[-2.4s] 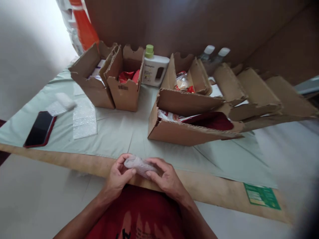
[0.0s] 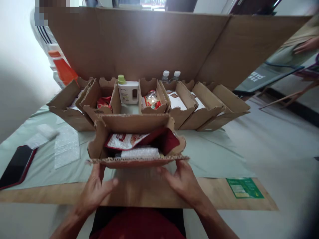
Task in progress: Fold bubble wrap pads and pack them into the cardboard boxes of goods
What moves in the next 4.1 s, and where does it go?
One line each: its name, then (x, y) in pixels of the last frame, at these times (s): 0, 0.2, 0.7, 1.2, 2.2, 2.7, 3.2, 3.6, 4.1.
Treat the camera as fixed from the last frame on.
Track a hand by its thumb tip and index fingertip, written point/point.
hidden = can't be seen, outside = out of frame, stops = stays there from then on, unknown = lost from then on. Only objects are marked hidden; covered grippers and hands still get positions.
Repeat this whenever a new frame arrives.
cardboard box with maroon and white pouch: (137, 143) (176, 132) (179, 143) (118, 139) (113, 130) (127, 106) (124, 102) stops
cardboard box with red snack bags: (101, 101) (101, 101) (101, 101) (101, 101) (101, 101) (101, 101) (101, 101) (101, 101) (110, 146)
left hand: (119, 170)/(111, 147) (143, 167)/(128, 134) (148, 172)/(131, 139) (116, 181)/(96, 163) (126, 185)/(111, 164) (141, 144)/(131, 125) (124, 156)/(122, 141) (101, 177)/(104, 167) (88, 175)/(71, 162)
right hand: (159, 161)/(160, 147) (186, 157)/(187, 149) (187, 158)/(190, 145) (140, 130)/(142, 119) (137, 123)/(136, 113) (146, 128)/(142, 127) (133, 130)/(131, 127) (105, 110)/(104, 105) (142, 150)/(140, 153)

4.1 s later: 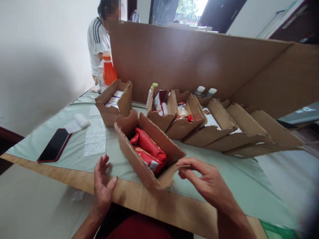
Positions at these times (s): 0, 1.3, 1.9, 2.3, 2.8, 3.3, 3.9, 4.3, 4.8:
cardboard box with red snack bags: (148, 153) (194, 146) stops
bubble wrap pad: (95, 138) (96, 137) (103, 143) (146, 173) (165, 180) (159, 176) (158, 179) (166, 180) (156, 177)
left hand: (116, 174)/(102, 157) (96, 155)/(97, 151) (112, 157)/(114, 160) (163, 196)/(167, 188) (150, 188)/(156, 185) (145, 185)/(151, 172) (135, 169)/(136, 168) (130, 177)/(138, 180) (141, 183)/(150, 178)
right hand: (180, 165)/(176, 167) (194, 182)/(192, 177) (164, 186)/(161, 177) (169, 181)/(168, 170) (195, 189)/(195, 180) (169, 188)/(164, 176) (179, 178)/(177, 177) (197, 194)/(192, 194) (158, 187)/(150, 181)

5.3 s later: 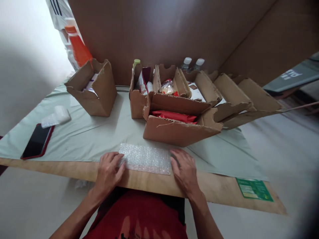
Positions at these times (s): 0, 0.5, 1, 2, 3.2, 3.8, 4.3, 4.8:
bubble wrap pad: (146, 159) (145, 164) (133, 157) (132, 149) (127, 145) (128, 157) (163, 172) (185, 109)
left hand: (123, 161)/(124, 156) (118, 159)/(119, 156) (117, 144)/(120, 132) (124, 163)/(127, 162) (121, 151)/(123, 146) (126, 159)/(127, 154) (146, 158)/(150, 145) (149, 130)/(158, 126)
right hand: (172, 158)/(169, 151) (162, 163)/(161, 156) (143, 171)/(137, 168) (146, 165)/(144, 158) (135, 155)/(129, 151) (136, 162)/(133, 159) (164, 171)/(164, 170) (202, 102)/(194, 105)

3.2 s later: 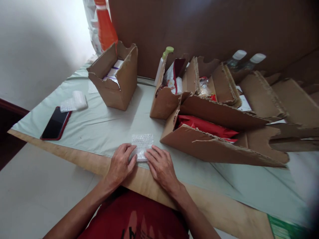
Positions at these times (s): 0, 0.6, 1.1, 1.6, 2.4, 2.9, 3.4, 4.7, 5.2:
cardboard box with red snack bags: (214, 134) (214, 134) (214, 134) (218, 143) (217, 136) (210, 141) (280, 171) (124, 125) (136, 102)
bubble wrap pad: (142, 147) (143, 163) (182, 192) (241, 126) (184, 134) stops
left hand: (134, 153)/(137, 147) (141, 166)/(141, 159) (166, 173)/(174, 160) (176, 140)/(189, 139) (164, 142)/(159, 116) (173, 153)/(169, 140) (211, 185)/(193, 139) unknown
right hand: (149, 160)/(143, 155) (151, 171)/(148, 167) (184, 191)/(185, 191) (281, 124)/(260, 125) unknown

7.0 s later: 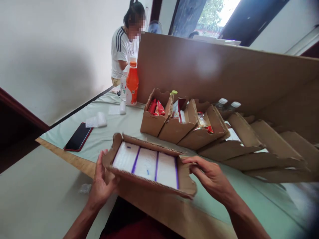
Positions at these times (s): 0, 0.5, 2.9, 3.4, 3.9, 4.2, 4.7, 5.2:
cardboard box with white and purple packs: (148, 167) (181, 160) (203, 154) stops
long bubble wrap strip: (97, 121) (97, 121) (97, 121) (97, 121) (97, 121) (139, 152) (152, 168) (154, 172)
left hand: (118, 173)/(104, 154) (158, 170)/(152, 159) unknown
right hand: (189, 164)/(182, 164) (199, 181)/(198, 176) unknown

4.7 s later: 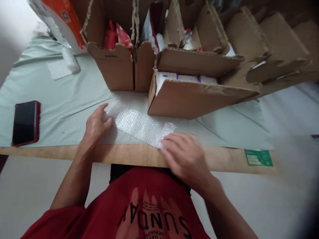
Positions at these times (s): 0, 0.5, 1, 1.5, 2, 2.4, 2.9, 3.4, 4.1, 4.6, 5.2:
long bubble wrap strip: (141, 125) (144, 132) (143, 135) (156, 134) (158, 131) (158, 132) (156, 131) (156, 131) (156, 133) (159, 143) (139, 134)
left hand: (110, 118)/(108, 103) (106, 134)/(99, 117) (104, 133)/(95, 117) (121, 135)/(119, 122) (130, 139)/(127, 127) (147, 139)/(143, 124) (142, 138)/(139, 125) (143, 138)/(139, 125) (142, 139)/(139, 127) (154, 146)/(152, 136) (129, 131)/(126, 116)
right hand: (162, 147)/(158, 144) (182, 144)/(180, 140) (180, 138)/(179, 131) (191, 135)/(199, 123) (191, 134)/(196, 122) (192, 133)/(198, 122) (192, 134)/(196, 123) (192, 135)/(195, 124) (193, 138)/(196, 128) (192, 145)/(195, 128) (153, 140)/(147, 135)

